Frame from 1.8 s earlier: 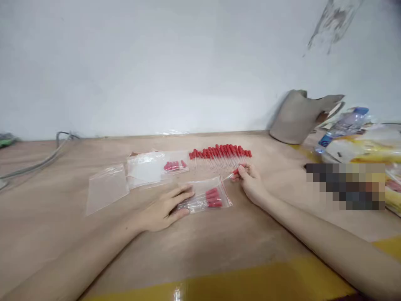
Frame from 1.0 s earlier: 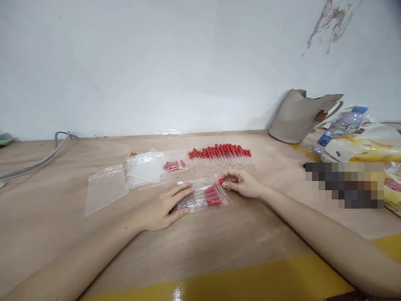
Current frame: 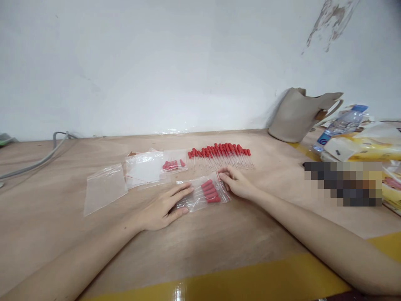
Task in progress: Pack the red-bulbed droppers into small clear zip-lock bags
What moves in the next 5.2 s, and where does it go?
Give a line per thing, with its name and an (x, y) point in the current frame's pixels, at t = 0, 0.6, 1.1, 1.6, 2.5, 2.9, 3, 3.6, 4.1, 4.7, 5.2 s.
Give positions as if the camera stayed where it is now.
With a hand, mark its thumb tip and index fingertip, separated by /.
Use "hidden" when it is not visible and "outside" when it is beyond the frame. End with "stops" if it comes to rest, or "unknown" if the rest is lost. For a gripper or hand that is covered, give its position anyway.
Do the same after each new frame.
clear zip-lock bag: (203, 191) (212, 166) (173, 161) stops
clear zip-lock bag: (145, 166) (145, 166) (146, 166) (144, 163) (179, 185) (200, 199) (201, 199) (201, 198) (200, 198) (204, 195) (203, 195)
red-bulbed dropper: hidden hidden hidden hidden hidden (221, 149) (229, 164) (219, 183) (216, 195) (211, 201) (207, 203)
left hand: (186, 209)/(195, 189) (181, 190)/(182, 174) (152, 174)/(144, 166) (134, 164)/(139, 170) unknown
right hand: (218, 174)/(215, 174) (226, 154)/(223, 157) (175, 156)/(176, 155) (198, 175)/(201, 177) (208, 158)/(211, 155) (219, 151)/(222, 152) (225, 157)/(230, 145) (229, 172)/(228, 170) (228, 197)/(227, 191) (223, 192)/(224, 199) (221, 188)/(227, 191)

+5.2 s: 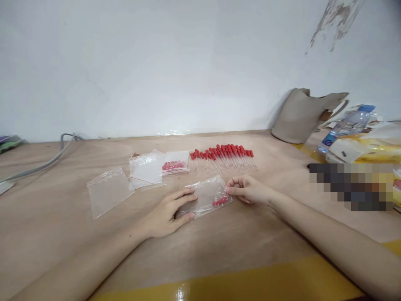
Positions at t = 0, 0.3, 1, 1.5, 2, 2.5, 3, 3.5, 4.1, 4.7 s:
red-bulbed dropper: hidden hidden hidden (233, 160) (228, 181) (216, 197) (210, 200) stops
red-bulbed dropper: hidden hidden hidden hidden hidden hidden hidden hidden (237, 169) (228, 178)
right hand: (224, 190)/(230, 192) (225, 184)/(227, 190) (207, 158)/(207, 151) (228, 157)/(233, 140) (236, 172)/(239, 171) (227, 195)/(225, 193) (228, 172)/(228, 175) (211, 156)/(210, 154) (236, 163)/(239, 148) (233, 176)/(236, 171)

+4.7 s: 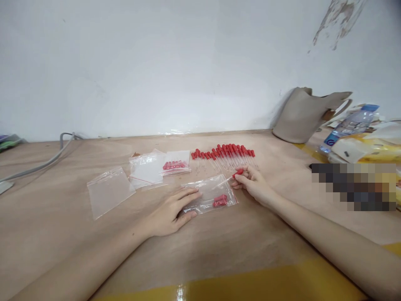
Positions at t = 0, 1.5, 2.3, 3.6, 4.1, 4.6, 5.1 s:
red-bulbed dropper: (230, 178) (210, 197) stops
red-bulbed dropper: hidden hidden (240, 170) (219, 188) (208, 193) stops
right hand: (234, 176)/(238, 171) (223, 153)/(224, 152) (235, 168)/(246, 156) (224, 186)/(229, 184) (223, 190)/(223, 187) (216, 166)/(216, 167) (197, 158)/(200, 157)

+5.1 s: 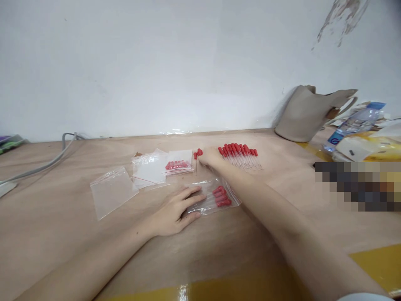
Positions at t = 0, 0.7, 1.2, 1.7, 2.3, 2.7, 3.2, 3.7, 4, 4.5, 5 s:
clear zip-lock bag: (211, 196) (212, 195) (213, 195) (212, 193) (212, 195) (211, 194) (211, 194) (213, 194) (217, 187) (198, 144) (178, 160)
red-bulbed dropper: hidden (242, 169) (239, 173) (227, 182) (219, 184) (216, 184) (209, 188) (208, 191) hidden hidden hidden
left hand: (199, 213)/(207, 196) (198, 213)/(207, 196) (199, 213)/(208, 196) (198, 213)/(207, 192) (199, 212)/(207, 192) (199, 212)/(207, 191) (199, 212)/(207, 192) (199, 212)/(207, 192) (198, 209)/(206, 191) (158, 172)/(154, 162) (152, 174)/(150, 179)
right hand: (199, 157)/(201, 157) (238, 168)/(251, 154) (237, 168)/(245, 164) (238, 182)/(237, 177) (229, 182)/(221, 179) (226, 176)/(227, 177) (226, 183)/(218, 180) (222, 181)/(224, 177) (228, 180)/(231, 183) (198, 142)/(197, 141) (183, 165)/(180, 162)

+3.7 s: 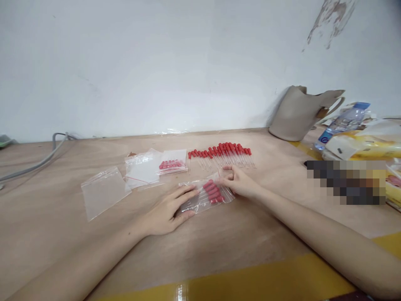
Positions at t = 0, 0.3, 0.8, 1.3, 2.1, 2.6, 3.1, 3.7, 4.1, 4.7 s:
clear zip-lock bag: (206, 193) (210, 186) (191, 143) (172, 160) stops
clear zip-lock bag: (143, 166) (143, 166) (143, 166) (142, 166) (142, 155) (203, 214) (187, 222) (191, 203) stops
red-bulbed dropper: hidden hidden hidden hidden hidden hidden (203, 165) (212, 163) (224, 179) (222, 180)
left hand: (192, 211)/(200, 191) (191, 209)/(199, 190) (152, 172)/(148, 162) (146, 174)/(144, 179) (131, 161)/(130, 163) (183, 211)/(197, 207) (190, 223)/(203, 206) (195, 220)/(203, 202) (196, 219)/(205, 202) (197, 220)/(205, 198)
right hand: (216, 180)/(218, 176) (221, 178)/(224, 182) (192, 141)/(190, 140) (177, 165)/(174, 161) (203, 164)/(205, 166) (208, 168)/(208, 170) (206, 168)/(208, 169) (210, 167)/(209, 155) (224, 176)/(231, 160) (223, 175)/(226, 166)

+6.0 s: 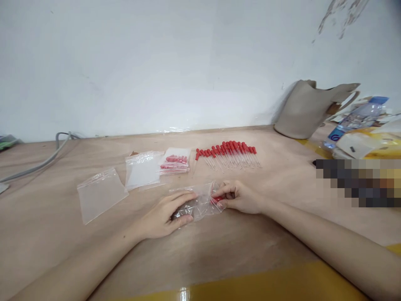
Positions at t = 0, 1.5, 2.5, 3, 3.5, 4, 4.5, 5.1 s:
clear zip-lock bag: (199, 201) (202, 195) (205, 195) stops
red-bulbed dropper: hidden hidden (235, 166) (221, 184) (212, 196) (205, 199) stops
left hand: (192, 217)/(200, 196) (191, 208)/(196, 200) (192, 210)/(201, 198) stops
right hand: (216, 204)/(210, 200) (224, 177)/(225, 167) (235, 157)/(235, 145) (231, 175)/(232, 172) (225, 191)/(224, 191) (223, 179)/(223, 182) (200, 156)/(203, 155) (232, 159)/(240, 147)

